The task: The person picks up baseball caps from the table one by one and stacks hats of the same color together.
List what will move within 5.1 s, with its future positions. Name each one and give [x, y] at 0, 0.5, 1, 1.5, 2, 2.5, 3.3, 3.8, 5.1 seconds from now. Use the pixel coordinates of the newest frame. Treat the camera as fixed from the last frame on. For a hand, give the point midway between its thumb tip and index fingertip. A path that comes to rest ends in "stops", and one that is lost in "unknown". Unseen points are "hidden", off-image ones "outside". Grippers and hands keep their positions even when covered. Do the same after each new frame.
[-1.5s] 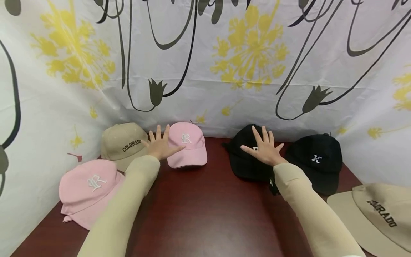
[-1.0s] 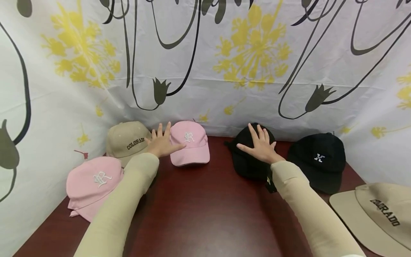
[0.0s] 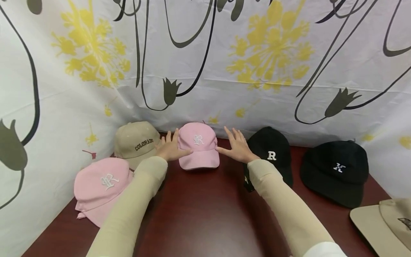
pink baseball cap with white gothic R: [198, 146] [198, 146] [198, 145] [198, 145] [202, 145] [205, 144] [221, 152] [229, 165] [235, 215]
left hand: [188, 139] [188, 141] [189, 143] [190, 142] [195, 142] [199, 139] [213, 144] [219, 154] [223, 201]

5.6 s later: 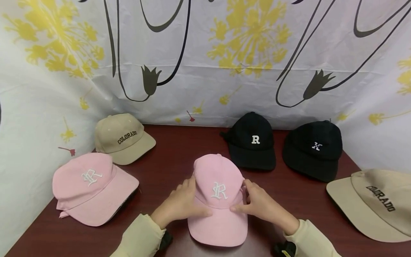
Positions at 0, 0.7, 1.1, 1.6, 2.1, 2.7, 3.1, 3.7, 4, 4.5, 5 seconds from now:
left hand: [207, 190] [205, 191] [200, 182] [192, 174] [175, 168] [151, 170] [141, 175] [128, 178] [124, 183] [120, 186] [109, 193]
right hand: [239, 197] [240, 197] [244, 187] [235, 169] [218, 159] [199, 157] [188, 157] [176, 160] [172, 162] [163, 166] [148, 172]

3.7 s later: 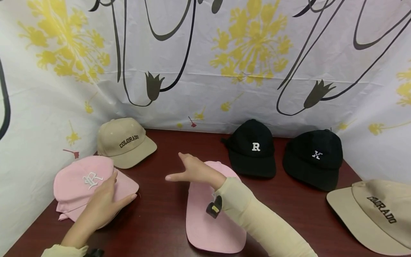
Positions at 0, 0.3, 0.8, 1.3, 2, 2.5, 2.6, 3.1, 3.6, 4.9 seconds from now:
pink baseball cap with white gothic R: [90, 188] [90, 188] [90, 188] [90, 188] [90, 188] [90, 188] [90, 188] [91, 189] [93, 187] [105, 174]
left hand: [129, 181] [125, 187] [120, 190] [109, 196] [95, 206] [87, 208] [84, 207] [84, 205] [88, 202] [93, 176]
right hand: [177, 165] [173, 167] [164, 170] [149, 176] [141, 188] [136, 196] [135, 197] [127, 194] [126, 195] [135, 169]

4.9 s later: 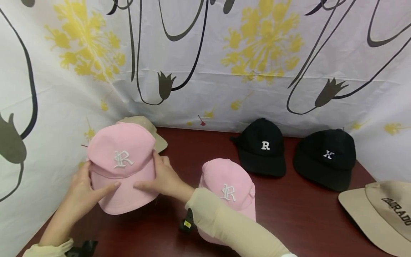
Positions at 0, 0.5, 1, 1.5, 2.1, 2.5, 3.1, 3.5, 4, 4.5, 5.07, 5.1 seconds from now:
pink baseball cap with white gothic R: [123, 167] [139, 166] [163, 159] [186, 158] [210, 161] [221, 166] [228, 172] [231, 176] [231, 182] [230, 185] stops
left hand: [110, 169] [125, 166] [150, 160] [172, 157] [195, 160] [205, 163] [214, 168] [217, 172] [218, 178] [216, 181] stops
right hand: [148, 164] [166, 153] [188, 149] [209, 150] [232, 155] [243, 161] [251, 169] [253, 174] [255, 180] [253, 185] [251, 188] [251, 188]

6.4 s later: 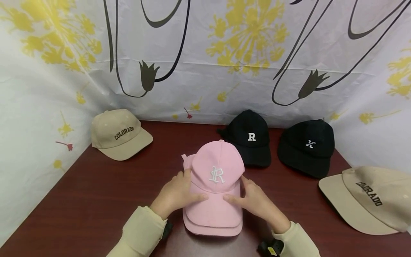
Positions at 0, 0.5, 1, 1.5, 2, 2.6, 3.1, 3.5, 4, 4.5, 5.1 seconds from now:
left hand: [201, 181] [204, 176] [214, 166] [228, 164] [238, 161] [264, 160] [276, 160] [277, 160] [269, 152] [255, 146] [247, 145]
right hand: [235, 183] [240, 182] [251, 178] [263, 176] [274, 174] [295, 173] [307, 171] [308, 168] [296, 156] [277, 152] [272, 148]

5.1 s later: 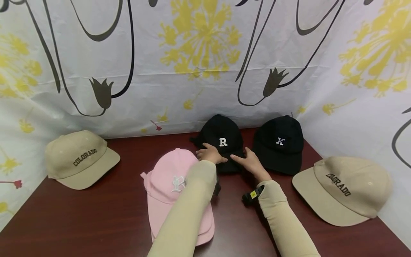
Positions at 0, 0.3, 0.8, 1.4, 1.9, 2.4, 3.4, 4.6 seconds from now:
black baseball cap with white R: [221, 143] [222, 143] [228, 142] [234, 136] [243, 131] [256, 140] [261, 190] [257, 198]
left hand: [219, 150] [220, 151] [223, 146] [226, 140] [230, 133] [237, 139] [243, 184] [238, 194]
right hand: [243, 151] [246, 150] [250, 147] [257, 140] [267, 136] [282, 147] [282, 192] [280, 207]

